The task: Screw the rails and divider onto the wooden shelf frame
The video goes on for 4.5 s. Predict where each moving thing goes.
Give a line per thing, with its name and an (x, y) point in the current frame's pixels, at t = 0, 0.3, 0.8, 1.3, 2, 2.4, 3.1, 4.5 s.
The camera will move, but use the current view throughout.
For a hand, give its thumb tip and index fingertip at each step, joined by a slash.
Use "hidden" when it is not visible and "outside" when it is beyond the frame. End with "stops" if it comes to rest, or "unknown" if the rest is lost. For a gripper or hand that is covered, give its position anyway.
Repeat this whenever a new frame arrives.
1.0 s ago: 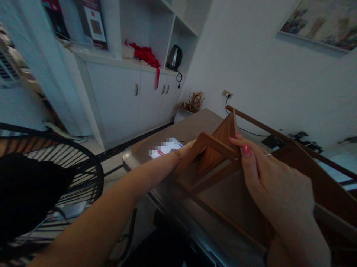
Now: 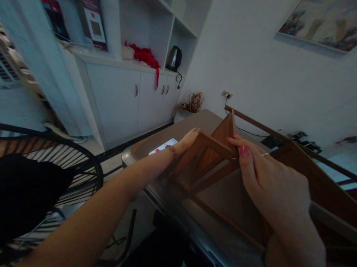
left hand: (206, 139)/(203, 140) (197, 117)/(193, 124) (215, 158)/(204, 161) (234, 162)/(221, 165) (239, 163)/(228, 150) (241, 165)/(226, 150) (237, 164)/(226, 150) (233, 161)/(229, 153)

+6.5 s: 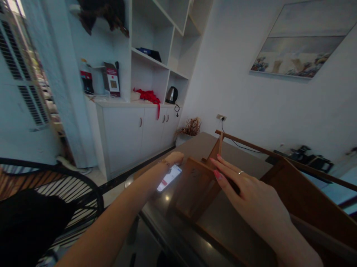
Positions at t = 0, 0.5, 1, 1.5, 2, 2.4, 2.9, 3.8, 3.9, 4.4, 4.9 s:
silver L-shaped hex key: hidden hidden hidden (208, 192) (211, 182) (213, 180) (213, 180) (213, 176) (213, 178) (210, 181) (206, 179)

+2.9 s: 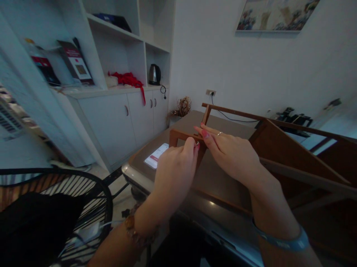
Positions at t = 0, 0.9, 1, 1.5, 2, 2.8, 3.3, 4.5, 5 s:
left hand: (195, 148)/(191, 153) (194, 148)/(191, 150) (194, 148)/(192, 149) (189, 148)/(192, 148) (184, 149)/(187, 149) (184, 146)/(186, 146) (200, 208)/(202, 204) unknown
right hand: (203, 135)/(197, 131) (203, 136)/(196, 128) (203, 136)/(196, 129) (203, 137)/(196, 129) (202, 136)/(197, 129) (205, 134)/(198, 120) (216, 224)/(208, 215) unknown

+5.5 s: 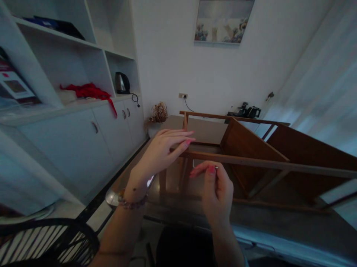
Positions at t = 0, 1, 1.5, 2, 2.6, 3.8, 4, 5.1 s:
silver L-shaped hex key: (204, 165) (196, 160) (196, 162) (196, 163) (195, 163) (191, 162) stops
left hand: (190, 143)/(197, 140) (188, 153)/(198, 147) stops
right hand: (209, 168)/(197, 172) (199, 161)/(192, 160) (196, 164)/(195, 162) (201, 166)/(196, 162) (200, 165)/(197, 163) (189, 169)/(190, 172) (188, 168)/(190, 172) (185, 167)/(187, 175)

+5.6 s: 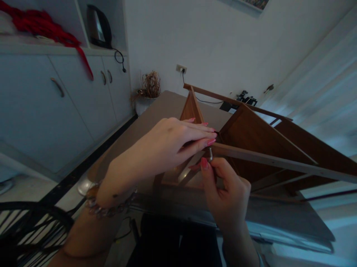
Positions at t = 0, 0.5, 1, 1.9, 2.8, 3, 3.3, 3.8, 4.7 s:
right hand: (203, 164)/(201, 175) (201, 166)/(201, 173) (203, 165)/(203, 173) (208, 166)/(206, 163) (206, 165)/(203, 167) (206, 165)/(204, 168) (204, 165)/(201, 171) (202, 163)/(192, 173) (206, 165)/(200, 164)

